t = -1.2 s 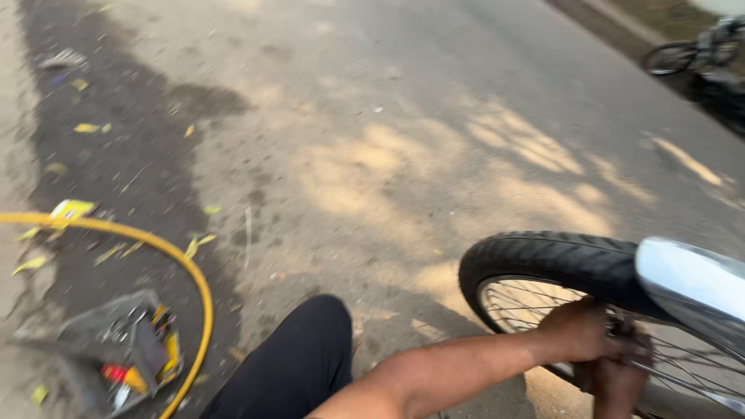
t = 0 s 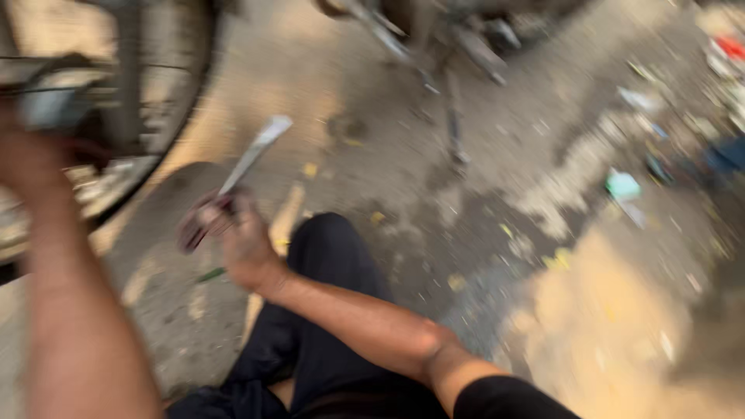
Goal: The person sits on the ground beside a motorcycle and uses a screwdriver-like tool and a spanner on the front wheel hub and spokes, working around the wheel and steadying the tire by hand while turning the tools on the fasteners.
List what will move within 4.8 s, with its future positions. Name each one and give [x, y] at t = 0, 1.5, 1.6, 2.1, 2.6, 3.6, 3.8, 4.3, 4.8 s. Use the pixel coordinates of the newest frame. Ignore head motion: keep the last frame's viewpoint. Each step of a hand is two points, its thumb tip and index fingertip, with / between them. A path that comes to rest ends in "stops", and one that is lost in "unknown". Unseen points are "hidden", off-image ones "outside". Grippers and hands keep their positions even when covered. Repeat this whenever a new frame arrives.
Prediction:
long flat-tipped lever with dark red handle: [233, 186] [568, 153] [435, 136] [9, 117] outside outside outside outside outside
screwdriver with maroon handle: [82, 151] [91, 163] [95, 165] [117, 167] [122, 173] [98, 193] [103, 196] [107, 203] [119, 212]
spoked motorcycle front wheel: [70, 111] [34, 133] [36, 134] [44, 124] [37, 123] [3, 128] [3, 126] [7, 127] [20, 135]
left hand: [44, 101]/outside [54, 112]/[7, 98] [51, 114]/[1, 99] [86, 131]/[46, 103] [93, 138]/[44, 107] [40, 158]/outside [45, 159]/outside [40, 172]/[12, 127] [67, 184]/[34, 130]
right hand: [209, 206]/[206, 210] [549, 196]/[552, 170] [467, 180]/[465, 139] [68, 132]/[56, 89] [9, 162]/[31, 147] outside outside outside outside

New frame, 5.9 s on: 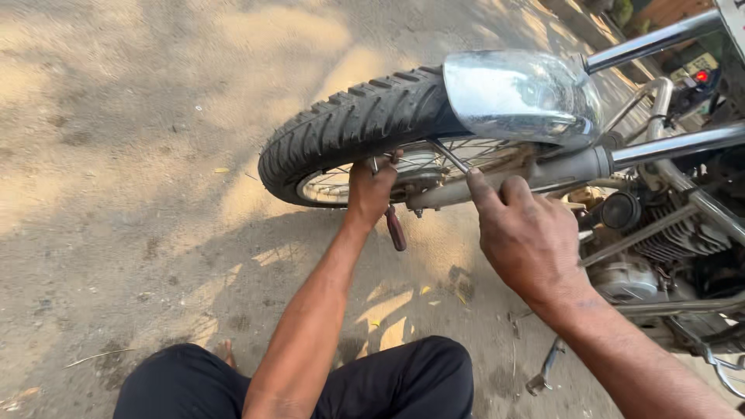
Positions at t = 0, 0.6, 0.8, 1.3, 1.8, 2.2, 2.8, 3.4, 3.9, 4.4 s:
long flat-tipped lever with dark red handle: [461, 168] [446, 163] [442, 150] [432, 167] [411, 188] [484, 176] [471, 173] [456, 169] [462, 172] [468, 174]
screwdriver with maroon handle: [388, 207] [379, 197] [381, 200] [376, 192] [377, 204] [384, 194] [388, 216] [385, 212] [378, 219] [397, 236]
left hand: [392, 165]/[395, 148] [380, 155]/[388, 142] [382, 162]/[390, 150] [377, 150]/[381, 142] [383, 165]/[381, 147] [383, 147]/[381, 145] [390, 168]/[395, 149] [386, 167]/[389, 150] [375, 169]/[385, 156] [403, 192]/[402, 167]
right hand: [492, 190]/[469, 157] [470, 198]/[457, 165] [473, 176]/[466, 165] [444, 207]/[441, 178] [414, 210]/[418, 196] [512, 210]/[505, 189] [491, 187]/[491, 166] [480, 178]/[474, 156] [464, 171]/[471, 160] [529, 200]/[510, 186]

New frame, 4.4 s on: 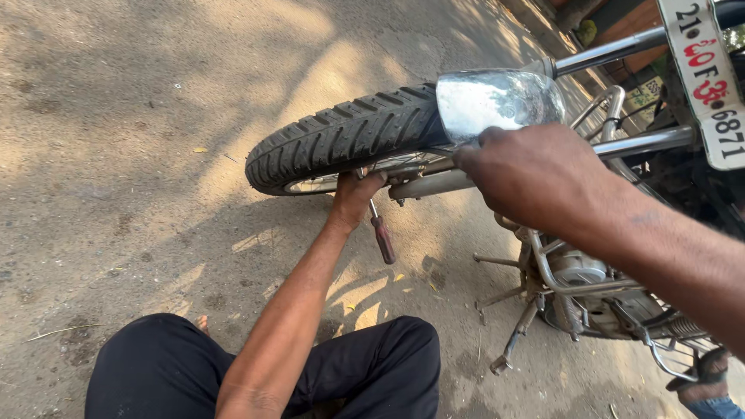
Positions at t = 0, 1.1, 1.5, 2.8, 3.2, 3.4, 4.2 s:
long flat-tipped lever with dark red handle: [445, 152] [454, 142] [457, 138] [393, 149] [388, 199] [349, 310] [373, 336]
screwdriver with maroon handle: [375, 216] [376, 213] [377, 193] [384, 180] [390, 175] [390, 175] [381, 224]
spoked motorcycle front wheel: [390, 149] [380, 152] [391, 142] [395, 142] [367, 144] [369, 146] [395, 162]
left hand: [382, 173]/[382, 151] [384, 172]/[378, 172] [378, 149]/[377, 136] [368, 132]/[371, 123] [374, 134]/[383, 138] [354, 126]/[363, 131] [350, 173]/[355, 177]
right hand: [498, 176]/[481, 164] [479, 179]/[489, 189] [476, 151]/[478, 137] [377, 146]/[392, 142] [371, 210]/[378, 210] [340, 323]/[342, 310] [368, 333]/[366, 322]

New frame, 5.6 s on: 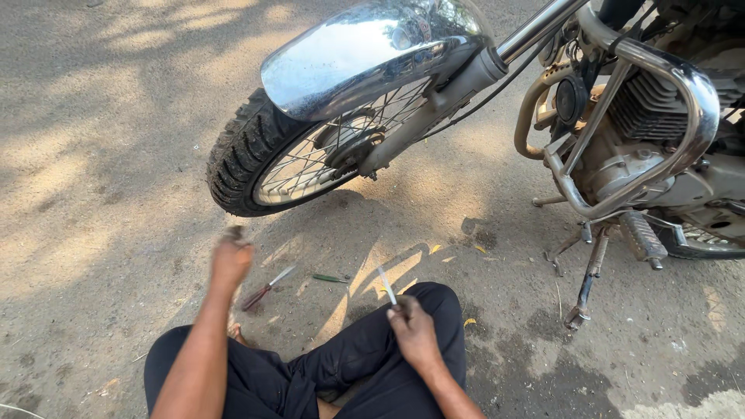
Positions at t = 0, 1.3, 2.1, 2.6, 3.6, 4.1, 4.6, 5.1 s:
long flat-tipped lever with dark red handle: [391, 297] [318, 145] hidden hidden [319, 157] [335, 161] [331, 172] [328, 170]
spoked motorcycle front wheel: [332, 145] [343, 135] [344, 132] [318, 151] [352, 132] [344, 143] [337, 139] [338, 139]
left hand: [243, 235]/[241, 217] [303, 157]/[252, 105] [310, 149]/[268, 106] [304, 159]/[280, 137] [303, 158]/[263, 106] [315, 123]/[284, 92] [302, 133]/[264, 106] [304, 135]/[263, 110]
right hand: [391, 311]/[396, 297] [351, 166]/[356, 161] [350, 123]/[361, 125] [312, 151]/[317, 153] [330, 192]/[327, 164] [350, 195]/[350, 170] [348, 204]/[342, 175] [344, 197]/[341, 173]

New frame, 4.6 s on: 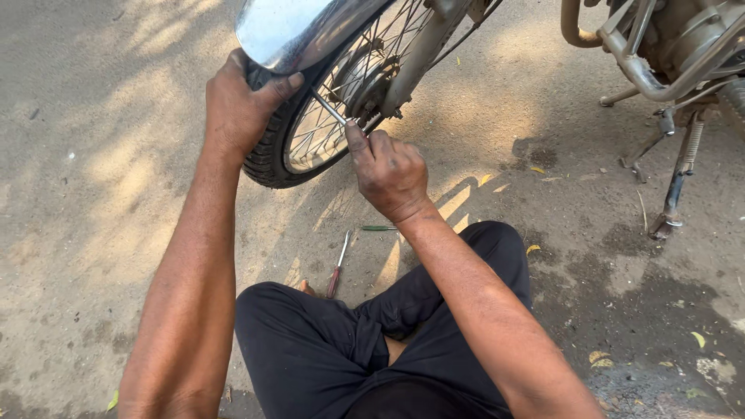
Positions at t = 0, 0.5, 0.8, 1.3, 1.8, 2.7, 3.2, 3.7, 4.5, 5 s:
long flat-tipped lever with dark red handle: [340, 118] [339, 116] [332, 129] [331, 109] [326, 121] [327, 136] [313, 144] [306, 136] [364, 137] [421, 168]
spoked motorcycle front wheel: [349, 81] [352, 80] [348, 78] [348, 68] [348, 70] [342, 73] [339, 75] [344, 72] [344, 74] [333, 75]
left hand: [300, 82]/[261, 65] [302, 84]/[260, 70] [298, 97]/[248, 72] [299, 82]/[257, 54] [298, 100]/[242, 70] [296, 107]/[246, 82] [293, 97]/[246, 74] [304, 79]/[251, 57] [297, 82]/[245, 60] [291, 112]/[234, 46]
right hand: [366, 147]/[350, 118] [363, 141]/[352, 116] [326, 138]/[342, 136] [327, 107]/[326, 106] [330, 116]/[332, 109] [323, 137]/[327, 138] [297, 158]/[303, 148] [281, 161]/[286, 152] [363, 147]/[364, 142] [428, 180]/[425, 188]

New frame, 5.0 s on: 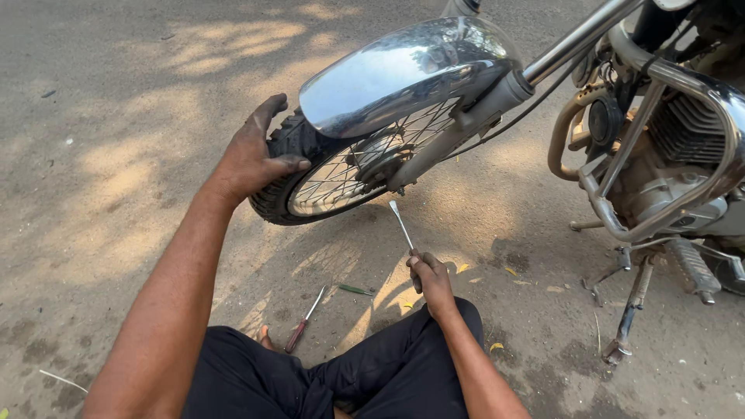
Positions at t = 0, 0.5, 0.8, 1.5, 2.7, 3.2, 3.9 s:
long flat-tipped lever with dark red handle: [410, 244] [386, 190] [380, 171] hidden [356, 182] [349, 193] [359, 211]
spoked motorcycle front wheel: [361, 149] [362, 153] [354, 151] [344, 158] [362, 154] [355, 172] [369, 159]
left hand: [316, 170]/[284, 104] [325, 177]/[282, 112] [346, 161]/[307, 107] [334, 165]/[305, 118] [328, 169]/[304, 112] [317, 176]/[293, 139] [315, 175]/[287, 115]
right hand: [415, 257]/[410, 264] [406, 210]/[413, 195] [401, 193]/[407, 180] [393, 141]/[399, 137] [355, 199]/[365, 190] [356, 226]/[361, 197] [360, 222]/[364, 210]

